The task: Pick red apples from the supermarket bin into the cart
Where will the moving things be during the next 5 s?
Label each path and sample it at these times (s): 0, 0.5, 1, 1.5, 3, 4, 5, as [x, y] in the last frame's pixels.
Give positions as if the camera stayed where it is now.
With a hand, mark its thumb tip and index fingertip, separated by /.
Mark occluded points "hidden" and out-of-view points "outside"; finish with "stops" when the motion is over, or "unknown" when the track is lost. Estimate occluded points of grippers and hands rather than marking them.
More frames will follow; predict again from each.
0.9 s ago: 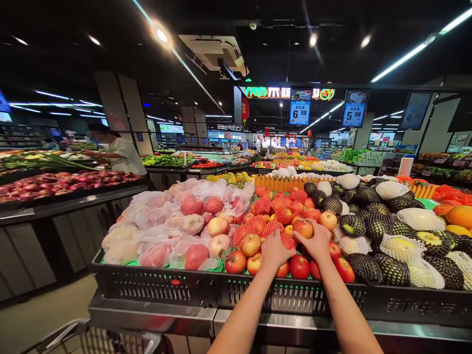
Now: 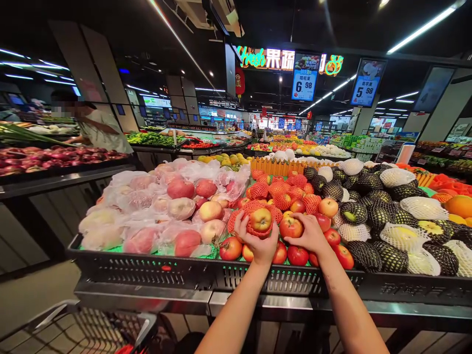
red-yellow apple: [260, 220] [266, 222] [268, 221] [271, 220] [301, 217] [292, 236] [273, 223]
red foam fruit net: [258, 232] [263, 233] [265, 232] [268, 231] [286, 222] hidden [301, 235]
left hand: [272, 220]/[248, 217] [276, 222]/[254, 216] [279, 222]/[257, 213] [282, 223]/[260, 211] [282, 228]/[281, 211] [297, 240]/[290, 221] [279, 220]/[276, 215]
right hand: [286, 239]/[289, 217] [284, 237]/[284, 219] [284, 239]/[283, 220] [286, 240]/[281, 223] [294, 224]/[305, 206] [293, 231]/[295, 213] [304, 223]/[297, 221]

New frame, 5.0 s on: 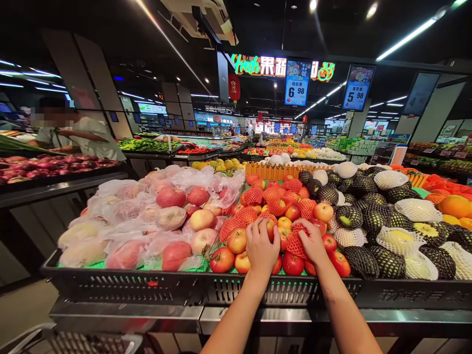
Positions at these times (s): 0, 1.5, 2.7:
red-yellow apple: [267, 230] [268, 239] [276, 242]
red foam fruit net: [296, 242] [293, 236] [302, 233]
left hand: [273, 228]/[269, 222] [268, 250]/[270, 237] [304, 264]/[298, 255]
right hand: [298, 230]/[292, 227] [281, 247]/[284, 228] [308, 228]/[301, 216]

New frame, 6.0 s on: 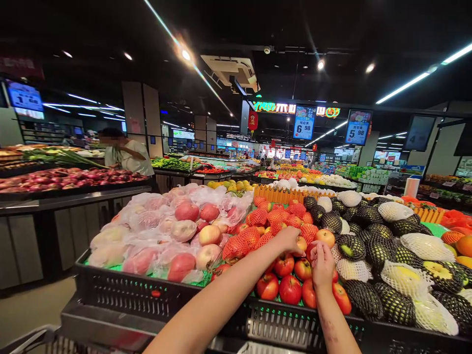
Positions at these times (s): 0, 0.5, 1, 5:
large red apple: [235, 249] hidden hidden [318, 253]
left hand: [303, 258]/[299, 239] [273, 236]/[272, 224] [237, 261]/[240, 235] [130, 340]/[109, 329]
right hand: [318, 244]/[311, 245] [301, 246]/[301, 240] [304, 246]/[304, 241] [330, 259]/[318, 233]

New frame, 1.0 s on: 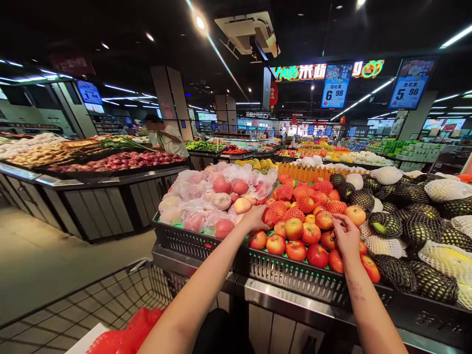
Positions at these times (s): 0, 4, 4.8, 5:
large red apple: hidden [350, 227] [327, 250] [313, 256]
left hand: [267, 229]/[269, 208] [197, 273]/[183, 264] [343, 273]/[308, 234] [329, 272]/[305, 234]
right hand: [333, 220]/[332, 217] [365, 232]/[350, 209] [343, 257]/[320, 234] [364, 239]/[322, 222]

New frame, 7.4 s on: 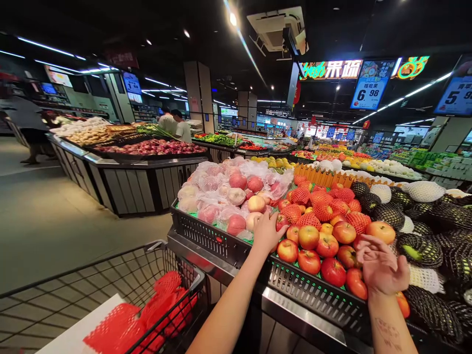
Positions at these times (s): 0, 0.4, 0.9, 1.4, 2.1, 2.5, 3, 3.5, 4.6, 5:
red-orange apple: hidden hidden hidden hidden [295, 198] [292, 189] [287, 191] hidden [292, 198] [290, 195]
left hand: [285, 226]/[277, 213] [288, 218]/[279, 215] [294, 198]/[289, 199] [303, 215]/[288, 208] [301, 198]/[287, 202] [297, 196]/[285, 182] [283, 197]/[285, 182] [298, 200]/[293, 191] [293, 207]/[290, 192] [290, 204]/[286, 189]
right hand: [403, 259]/[364, 238] [401, 258]/[368, 244] [390, 252]/[362, 244] [387, 253]/[361, 245] [383, 251]/[359, 245] [384, 252]/[360, 246] [383, 254]/[359, 247] [383, 255]/[359, 247] [380, 254]/[358, 248] [378, 256]/[356, 248]

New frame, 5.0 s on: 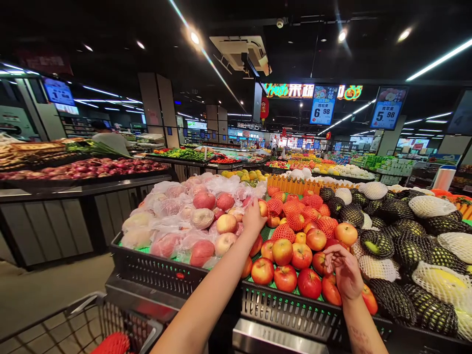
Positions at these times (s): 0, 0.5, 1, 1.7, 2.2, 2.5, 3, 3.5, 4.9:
red-orange apple: [262, 208] hidden hidden [269, 219] [267, 229] [267, 230] [267, 230] [267, 231] [250, 245]
red foam fruit net: hidden [304, 233] [307, 238] [344, 225] [337, 225] [337, 225] [332, 225] [320, 232] hidden
left hand: [263, 217]/[257, 202] [293, 237]/[298, 241] [294, 234]/[301, 237] [265, 227]/[268, 209] [266, 241]/[264, 223] [267, 241]/[264, 225] [272, 236]/[268, 224] [273, 221]/[267, 220] unknown
right hand: [343, 258]/[325, 254] [323, 269]/[310, 254] [317, 270]/[311, 251] [339, 251]/[345, 229] [338, 251]/[343, 228] [340, 252]/[342, 229] [341, 252]/[338, 230] [344, 255]/[327, 245] [347, 255]/[327, 242]

